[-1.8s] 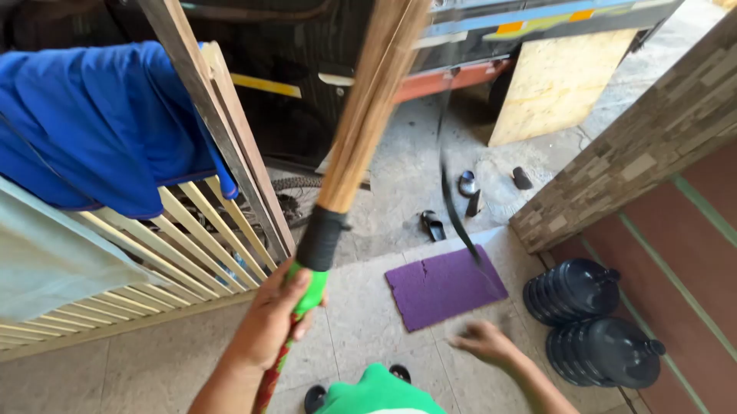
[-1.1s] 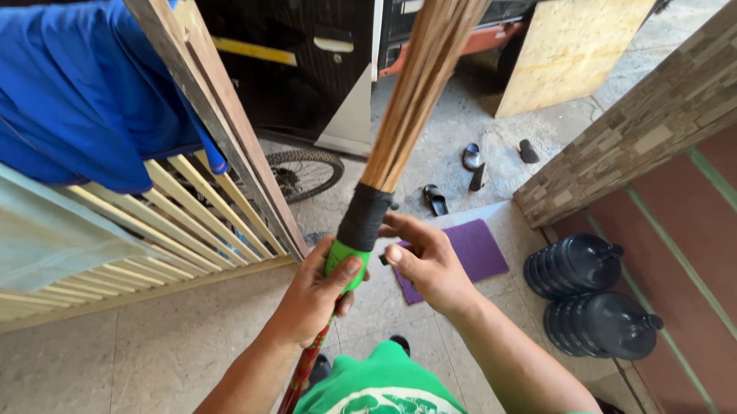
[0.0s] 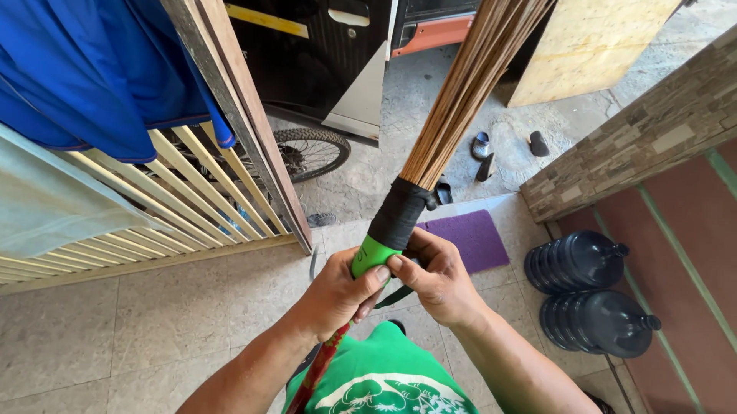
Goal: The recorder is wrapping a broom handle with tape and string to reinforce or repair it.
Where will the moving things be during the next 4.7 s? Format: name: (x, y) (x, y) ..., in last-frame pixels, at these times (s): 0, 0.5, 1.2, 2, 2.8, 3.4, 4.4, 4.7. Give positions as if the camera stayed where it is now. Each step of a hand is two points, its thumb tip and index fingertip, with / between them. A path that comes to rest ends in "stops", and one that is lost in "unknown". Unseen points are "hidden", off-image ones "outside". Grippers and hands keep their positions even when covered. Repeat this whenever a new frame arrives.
stick broom with green collar and red handle: (400, 214) (394, 225) (406, 239) (412, 202) (400, 207) (401, 210) (412, 212) (417, 221)
long black rubber strip: (396, 296) (399, 301) (407, 286) (426, 301) (406, 291) (407, 299) (388, 264) (396, 302)
left hand: (387, 268)/(391, 276) (372, 280)/(380, 273) (397, 309)/(386, 279) (386, 263)/(382, 259) (384, 259)/(379, 269) (379, 258)/(379, 267) (393, 272)/(384, 261) (387, 266)/(383, 273)
right hand: (396, 263)/(383, 242) (405, 274)/(381, 248) (407, 257)/(396, 229) (445, 255)/(428, 279) (423, 259)/(416, 258) (422, 260)/(418, 251) (403, 264)/(416, 257) (397, 270)/(406, 241)

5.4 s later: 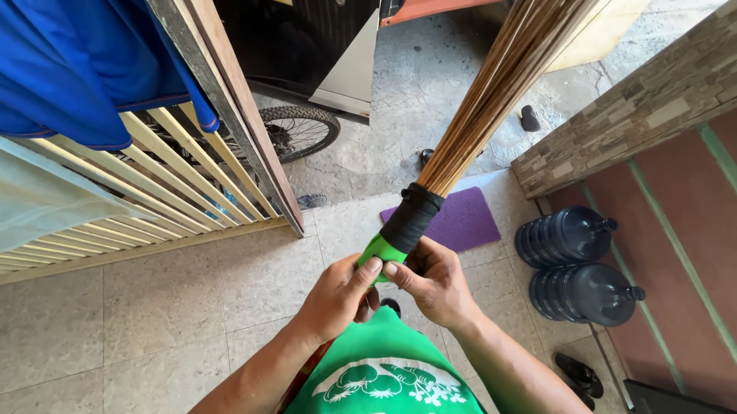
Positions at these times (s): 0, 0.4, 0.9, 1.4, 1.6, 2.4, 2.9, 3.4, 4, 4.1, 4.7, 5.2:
stick broom with green collar and red handle: (411, 217) (410, 210) (404, 202) (403, 201) (403, 202) (408, 215) (410, 218) (394, 248) (383, 243) (381, 245) (381, 262) (384, 266)
long black rubber strip: (381, 267) (387, 267) (391, 263) (396, 266) (392, 264) (395, 275) (420, 280) (402, 288) (428, 288) (428, 287) (406, 278) (409, 265)
left hand: (374, 258)/(384, 277) (365, 252)/(380, 284) (360, 245)/(371, 284) (362, 244)/(371, 275) (365, 247)/(374, 278) (385, 267)/(382, 260) (372, 262)/(369, 250) (382, 262)/(386, 247) (376, 248)/(389, 247) (374, 245)/(390, 247) (387, 276)/(392, 262) (388, 261)/(399, 250)
right hand: (389, 267)/(387, 248) (402, 265)/(392, 246) (406, 271)/(414, 276) (411, 276)/(414, 284) (404, 274)/(408, 281) (402, 281)/(402, 280) (443, 251)/(441, 252) (413, 267)/(415, 270) (451, 274)/(448, 273) (456, 268)/(452, 263) (409, 286)/(413, 283) (420, 274)/(422, 274)

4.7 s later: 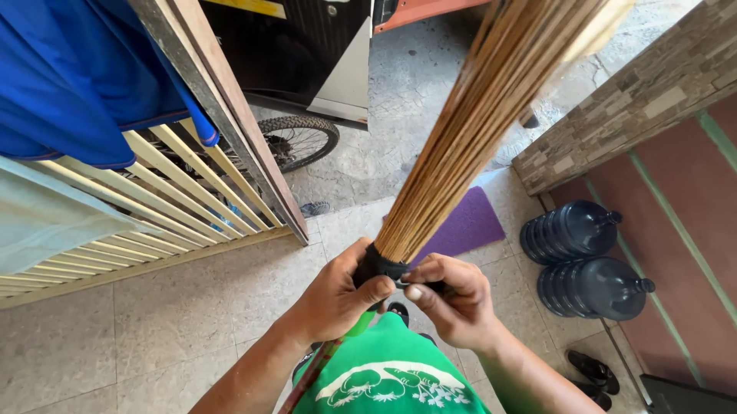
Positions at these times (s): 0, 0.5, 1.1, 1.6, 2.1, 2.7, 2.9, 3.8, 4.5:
stick broom with green collar and red handle: (380, 268) (382, 271) (381, 263) (360, 254) (367, 261) (370, 262) (373, 263) stops
long black rubber strip: (405, 283) (408, 269) (411, 260) (407, 268) (394, 262) (392, 264) (393, 260) (398, 269) (394, 267)
left hand: (385, 282)/(391, 267) (385, 266)/(397, 255) (394, 263)/(393, 247) (382, 270)/(376, 241) (384, 276)/(384, 253) (381, 260)/(386, 269) (379, 257)/(384, 273) (377, 261)/(383, 268) (359, 256)/(380, 265)
right hand: (409, 290)/(412, 287) (419, 278)/(421, 278) (427, 244)/(424, 212) (420, 269)/(425, 277) (405, 270)/(411, 263) (400, 271)/(403, 266) (400, 267)/(404, 264) (409, 279)/(417, 292) (404, 275)/(405, 281)

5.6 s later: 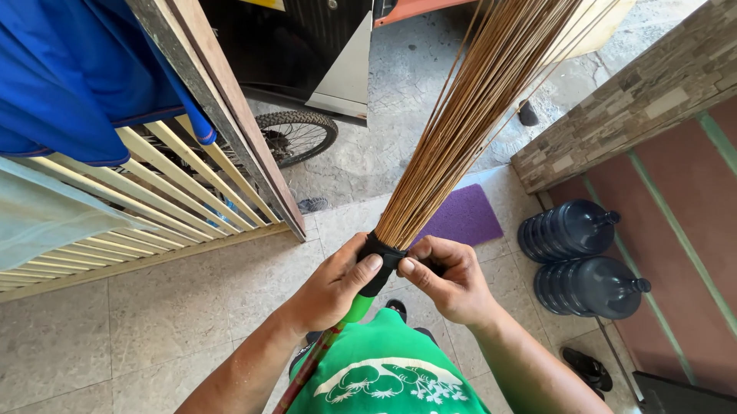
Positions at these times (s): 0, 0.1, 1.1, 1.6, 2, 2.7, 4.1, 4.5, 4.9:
stick broom with green collar and red handle: (380, 260) (380, 260) (351, 258) (414, 312) (427, 312) (413, 290) (373, 235) (393, 261) (393, 267)
long black rubber strip: (398, 256) (399, 256) (425, 264) (418, 265) (415, 271) (370, 277) (431, 197) (448, 229) (420, 254)
left hand: (374, 257)/(390, 251) (376, 258)/(390, 251) (353, 248)/(366, 255) (418, 302)/(421, 313) (437, 303)/(441, 321) (422, 301)/(403, 291) (384, 229)/(371, 237) (408, 261)/(395, 265) (420, 282)/(407, 278)
right hand: (407, 266)/(407, 271) (405, 267)/(407, 271) (445, 272)/(446, 278) (412, 257)/(413, 254) (421, 264)/(403, 264) (375, 264)/(407, 270) (451, 204)/(448, 223) (477, 247)/(463, 263) (449, 272)/(438, 284)

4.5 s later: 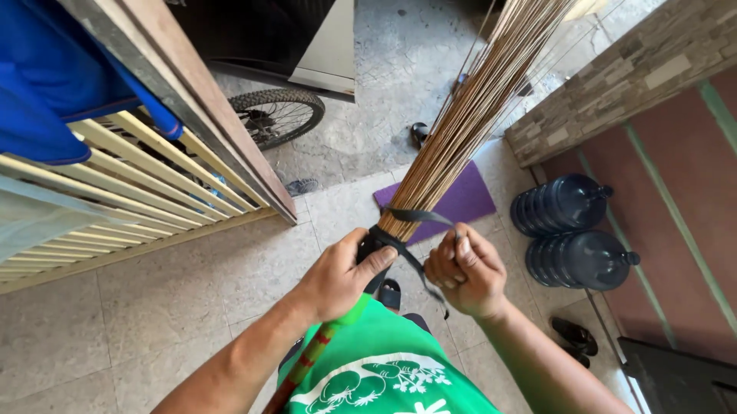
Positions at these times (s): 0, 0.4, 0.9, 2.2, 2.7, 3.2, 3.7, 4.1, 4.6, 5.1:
stick broom with green collar and red handle: (378, 252) (377, 259) (368, 251) (332, 247) (328, 269) (398, 341) (412, 333) (418, 340) (405, 316) (361, 267)
long black rubber strip: (435, 217) (406, 242) (379, 203) (389, 255) (432, 261) (389, 254) (354, 264) (363, 260) (375, 259) (343, 242)
left hand: (392, 253)/(381, 255) (405, 275)/(392, 268) (385, 259)/(366, 255) (366, 258)/(343, 246) (355, 270)/(339, 274) (423, 354)/(414, 349) (432, 364)/(444, 345) (439, 376)/(455, 327) (425, 343)/(427, 307) (378, 283)/(359, 263)
right hand: (465, 237)/(451, 252) (437, 262)/(425, 274) (419, 221)/(420, 208) (411, 230)/(393, 258) (447, 256)/(446, 270) (377, 220)/(376, 228) (361, 265)/(342, 265) (368, 256)/(350, 259) (378, 249)/(361, 256) (368, 226)/(373, 233)

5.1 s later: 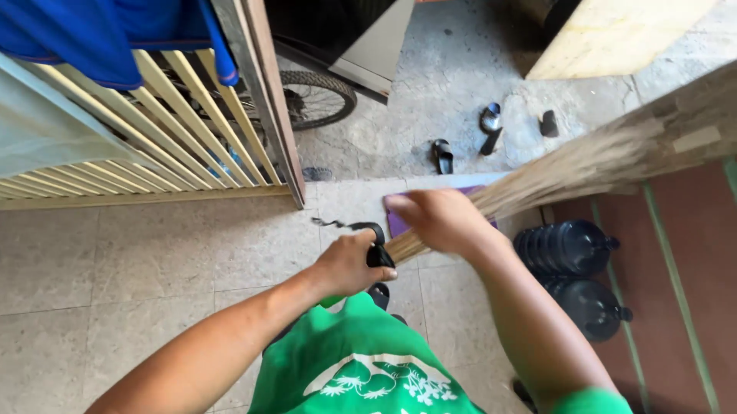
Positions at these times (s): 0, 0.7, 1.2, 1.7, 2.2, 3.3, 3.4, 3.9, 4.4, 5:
stick broom with green collar and red handle: (379, 255) (372, 266) (352, 199) (377, 245) (362, 234) (404, 238) (399, 245) (413, 287) (413, 286) (396, 257)
long black rubber strip: (368, 227) (361, 217) (459, 165) (472, 179) (446, 225) (275, 215) (278, 214) (433, 266) (412, 249) (376, 188)
left hand: (394, 274)/(377, 251) (387, 284)/(369, 272) (374, 206)/(358, 202) (405, 262)/(399, 245) (385, 244)/(366, 240) (431, 252)/(417, 234) (425, 263)/(407, 243) (417, 300)/(407, 276) (416, 284)/(409, 277) (408, 269)/(384, 256)
right hand: (398, 215)/(398, 224) (337, 148)/(338, 170) (471, 190)/(473, 216) (484, 228)/(462, 242) (478, 226)/(465, 244) (414, 215)/(385, 251) (411, 218)/(396, 256) (421, 264)/(436, 287) (408, 232)/(403, 247) (373, 168)/(370, 190)

